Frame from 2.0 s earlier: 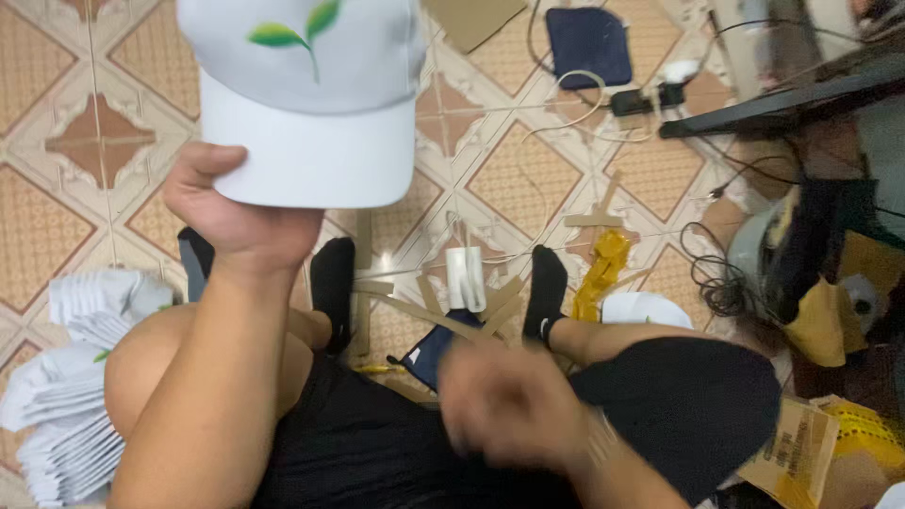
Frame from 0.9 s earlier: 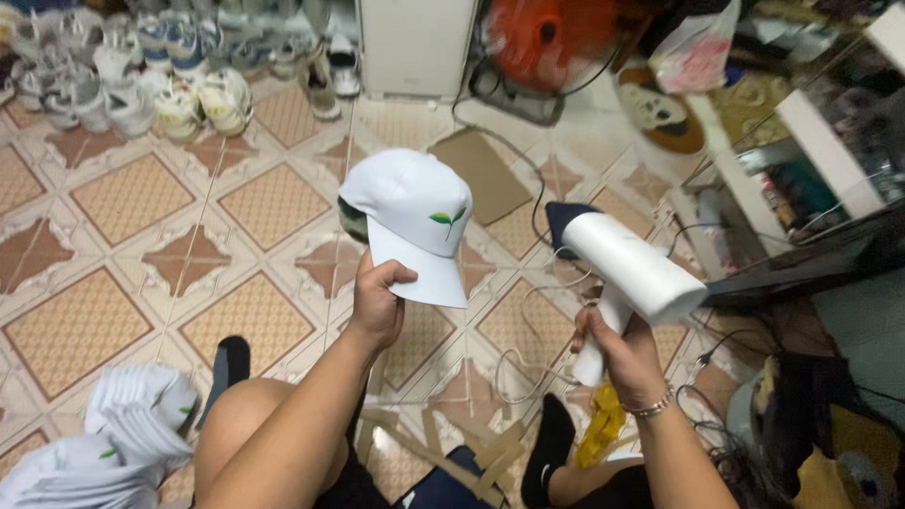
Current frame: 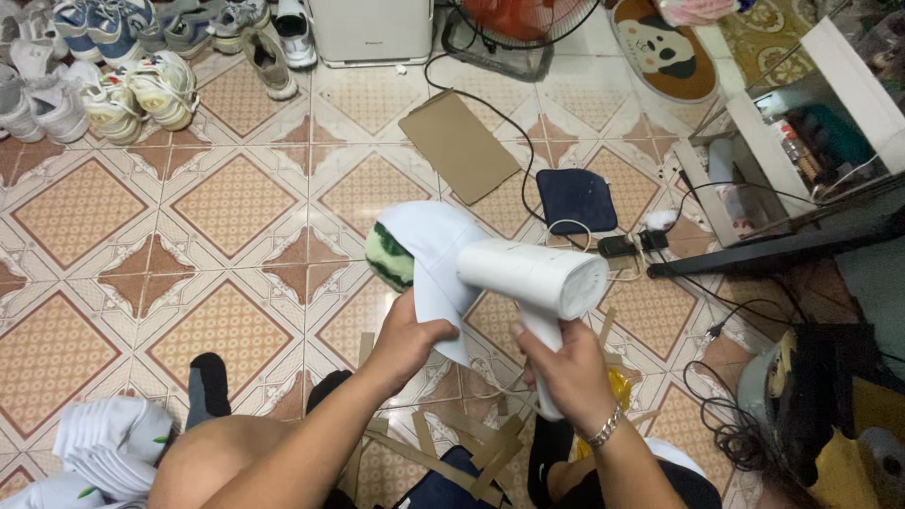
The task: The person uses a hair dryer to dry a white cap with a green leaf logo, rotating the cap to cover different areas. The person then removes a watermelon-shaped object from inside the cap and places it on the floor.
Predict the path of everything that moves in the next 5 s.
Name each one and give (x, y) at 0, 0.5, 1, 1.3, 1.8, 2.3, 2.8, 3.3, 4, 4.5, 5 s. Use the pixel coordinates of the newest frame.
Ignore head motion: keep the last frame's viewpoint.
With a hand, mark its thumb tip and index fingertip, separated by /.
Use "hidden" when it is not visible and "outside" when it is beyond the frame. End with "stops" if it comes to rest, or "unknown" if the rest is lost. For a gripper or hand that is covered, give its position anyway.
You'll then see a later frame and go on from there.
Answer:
white cap with green leaf logo: (431, 262) (428, 269) (442, 270) (437, 269) (436, 271) (426, 255) (429, 267) (417, 265) (410, 269) stops
white handheld dryer: (533, 287) (511, 313) (544, 291) (533, 295) (528, 298) (513, 303) (525, 288) (501, 315) (506, 308) (514, 293) (507, 303)
watermelon-shaped plush ball: (389, 256) (384, 272) (396, 265) (393, 264) (391, 265) (382, 261) (381, 266) (373, 271) (367, 271) stops
left hand: (452, 331)/(452, 294) (451, 345)/(453, 304) (447, 352)/(452, 308) (443, 352)/(454, 307) (436, 353)/(451, 308) (435, 354)/(445, 305) (431, 354)/(441, 309) (433, 350)/(440, 302) (431, 346)/(434, 306) (431, 345)/(431, 308) (432, 334)/(431, 300)
right hand: (513, 333)/(523, 317) (501, 346)/(512, 338) (519, 333)/(529, 329) (512, 339)/(523, 332) (506, 338)/(517, 330) (500, 336)/(506, 335) (498, 331)/(507, 335) (492, 347)/(501, 339) (494, 341)/(506, 333) (493, 338)/(504, 331) (487, 338)/(499, 335)

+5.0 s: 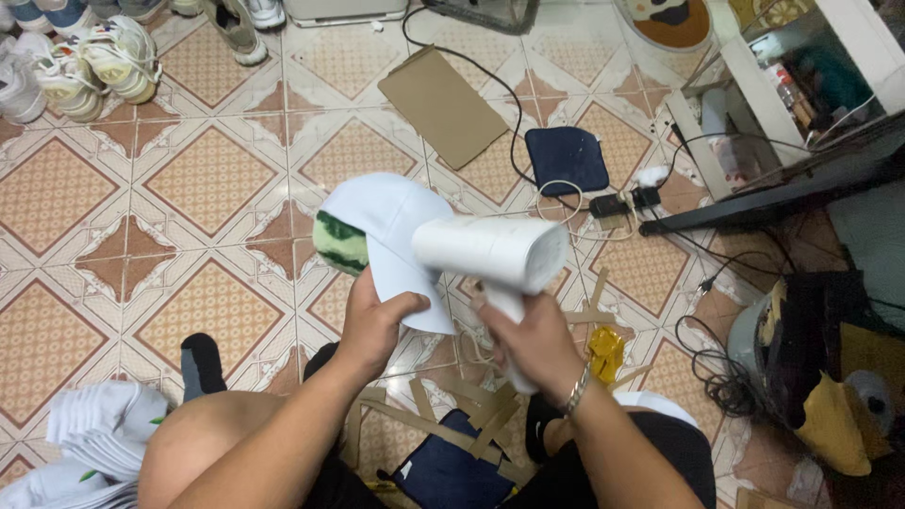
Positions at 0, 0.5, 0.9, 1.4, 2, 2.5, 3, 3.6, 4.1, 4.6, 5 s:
white cap with green leaf logo: (387, 233) (385, 225) (385, 224) (383, 220) (376, 222) (374, 213) (401, 230) (435, 262) (448, 259) (403, 237) (403, 241)
white handheld dryer: (495, 262) (493, 257) (501, 253) (489, 267) (492, 263) (494, 261) (542, 240) (567, 231) (578, 218) (527, 256) (522, 249)
watermelon-shaped plush ball: (339, 242) (331, 245) (331, 245) (330, 240) (323, 241) (317, 233) hidden hidden hidden hidden hidden
left hand: (420, 299)/(416, 264) (421, 288)/(410, 250) (424, 289)/(414, 250) (420, 290)/(408, 249) (417, 293)/(404, 251) (420, 294)/(407, 252) (379, 284)/(389, 237) (298, 264)/(413, 233) (394, 303)/(423, 261) (385, 287)/(404, 252) (388, 290)/(410, 260)
right hand: (476, 300)/(488, 296) (469, 299)/(477, 300) (475, 297)/(480, 302) (475, 304)/(480, 303) (473, 305)/(481, 303) (475, 305)/(485, 302) (518, 277)/(518, 281) (535, 258)/(529, 256) (549, 253)/(553, 231) (499, 296)/(510, 276) (501, 287)/(515, 278)

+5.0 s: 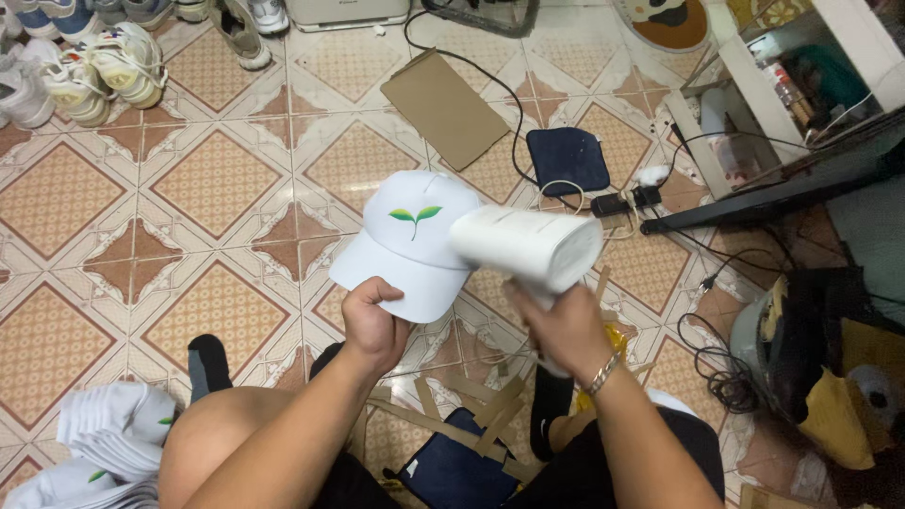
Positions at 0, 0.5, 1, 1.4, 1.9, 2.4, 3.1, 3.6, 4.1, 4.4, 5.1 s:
white cap with green leaf logo: (409, 242) (399, 246) (403, 243) (402, 242) (401, 244) (395, 241) (406, 250) (401, 248) (414, 221) stops
white handheld dryer: (526, 249) (503, 268) (527, 244) (531, 242) (517, 247) (493, 272) (528, 250) (510, 271) (535, 235) (517, 239) (508, 255)
left hand: (394, 289)/(415, 261) (394, 291)/(415, 267) (388, 292)/(411, 257) (384, 292)/(406, 256) (393, 294)/(411, 270) (400, 299)/(412, 286) (401, 303)/(411, 294) (396, 302)/(410, 286) (431, 294)/(428, 252) (436, 284)/(437, 247) (444, 289)/(444, 256)
right hand: (506, 286)/(519, 277) (497, 297)/(507, 273) (506, 287)/(520, 283) (505, 287)/(517, 287) (500, 281)/(513, 269) (486, 302)/(499, 271) (516, 284)/(525, 264) (507, 304)/(511, 269) (511, 277)/(523, 262) (495, 279)/(505, 282) (489, 294)/(501, 285)

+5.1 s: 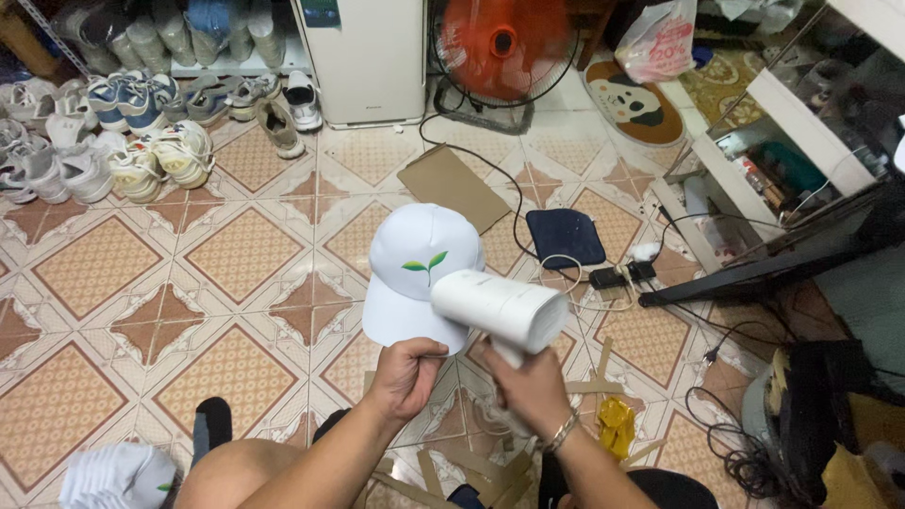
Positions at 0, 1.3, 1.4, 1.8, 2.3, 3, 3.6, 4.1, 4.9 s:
white cap with green leaf logo: (417, 276) (423, 279) (426, 282) (431, 281) (432, 294) (469, 303) (469, 301) (418, 261) (415, 258)
white handheld dryer: (501, 312) (549, 287) (575, 281) (612, 285) (596, 286) (565, 298) (564, 302) (572, 288) (505, 323)
watermelon-shaped plush ball: hidden hidden hidden hidden hidden (430, 332) (443, 361) (421, 327) (389, 288)
left hand: (442, 345)/(444, 314) (422, 343)/(431, 301) (416, 339)/(424, 296) (395, 329)/(413, 287) (298, 298)/(392, 274) (462, 347)/(441, 301) (441, 327)/(443, 327) (411, 303)/(412, 301) (424, 314)/(422, 316)
right hand: (484, 349)/(495, 341) (517, 320)/(528, 327) (543, 307)/(546, 313) (582, 310)/(570, 310) (550, 320)/(564, 312) (529, 310)/(512, 305) (524, 319)/(520, 317) (544, 308)/(543, 311) (494, 349)/(500, 335)

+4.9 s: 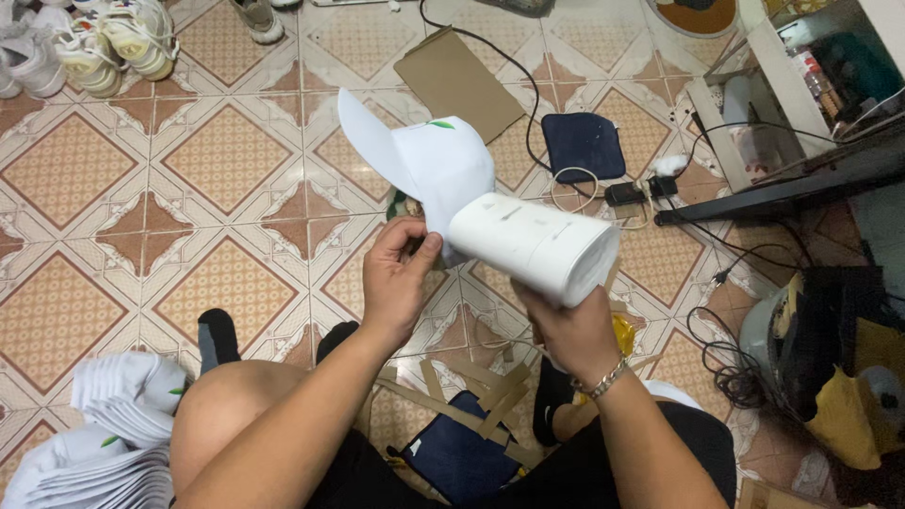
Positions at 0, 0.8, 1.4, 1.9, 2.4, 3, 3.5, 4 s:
white cap with green leaf logo: (431, 170) (447, 179) (451, 187) (456, 204) (496, 243) (499, 248) (453, 205) (475, 290)
white handheld dryer: (534, 249) (555, 232) (549, 242) (552, 245) (610, 219) (611, 218) (635, 216) (623, 224)
left hand: (441, 236)/(439, 238) (449, 247)/(448, 244) (452, 253)/(450, 248) (446, 252)/(445, 253) (446, 253)/(448, 262) (473, 290)/(468, 261) (487, 285)/(475, 259) (462, 396)/(492, 355)
right hand: (521, 278)/(527, 263) (527, 279)/(536, 269) (526, 283)/(534, 274) (536, 276)/(542, 275) (567, 250)/(572, 247) (553, 266)/(574, 250) (575, 249)/(586, 239) (560, 281)/(569, 246)

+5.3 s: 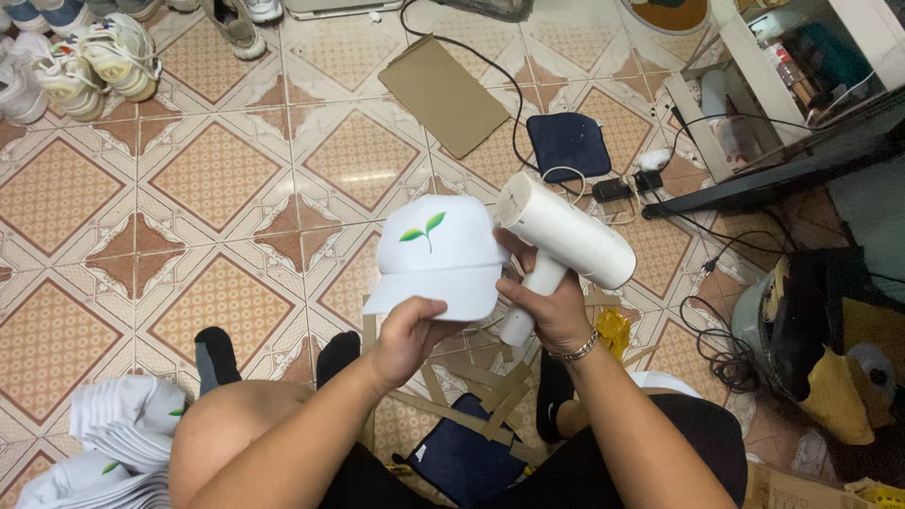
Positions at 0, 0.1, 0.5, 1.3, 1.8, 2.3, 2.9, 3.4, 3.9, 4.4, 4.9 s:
white cap with green leaf logo: (437, 259) (436, 253) (450, 228) (418, 207) (420, 206) (425, 216) (423, 213) (422, 211) (423, 216) (429, 221) (432, 220)
white handheld dryer: (561, 240) (561, 242) (569, 246) (549, 226) (519, 233) (530, 234) (525, 237) (522, 238) (508, 249) (522, 240) (532, 233)
watermelon-shaped plush ball: hidden hidden hidden (364, 185) (370, 190) (380, 193) (381, 194) (382, 194) (383, 199) stops
left hand: (434, 302)/(467, 288) (446, 301)/(474, 292) (488, 341)/(495, 320) (428, 262)/(415, 213) (431, 272)/(427, 228) (432, 280)/(432, 228) (427, 287)/(431, 239) (428, 292)/(431, 237) (426, 293)/(432, 240) (426, 297)/(437, 249) (424, 300)/(435, 249)
right hand: (499, 286)/(525, 268) (500, 279)/(522, 263) (510, 278)/(527, 264) (531, 271)/(530, 258) (509, 281)/(507, 279) (514, 277)/(516, 276) (508, 286)/(512, 281) (508, 282)/(510, 276) (502, 288)/(505, 276) (516, 279)/(517, 273) (518, 270)/(519, 263)

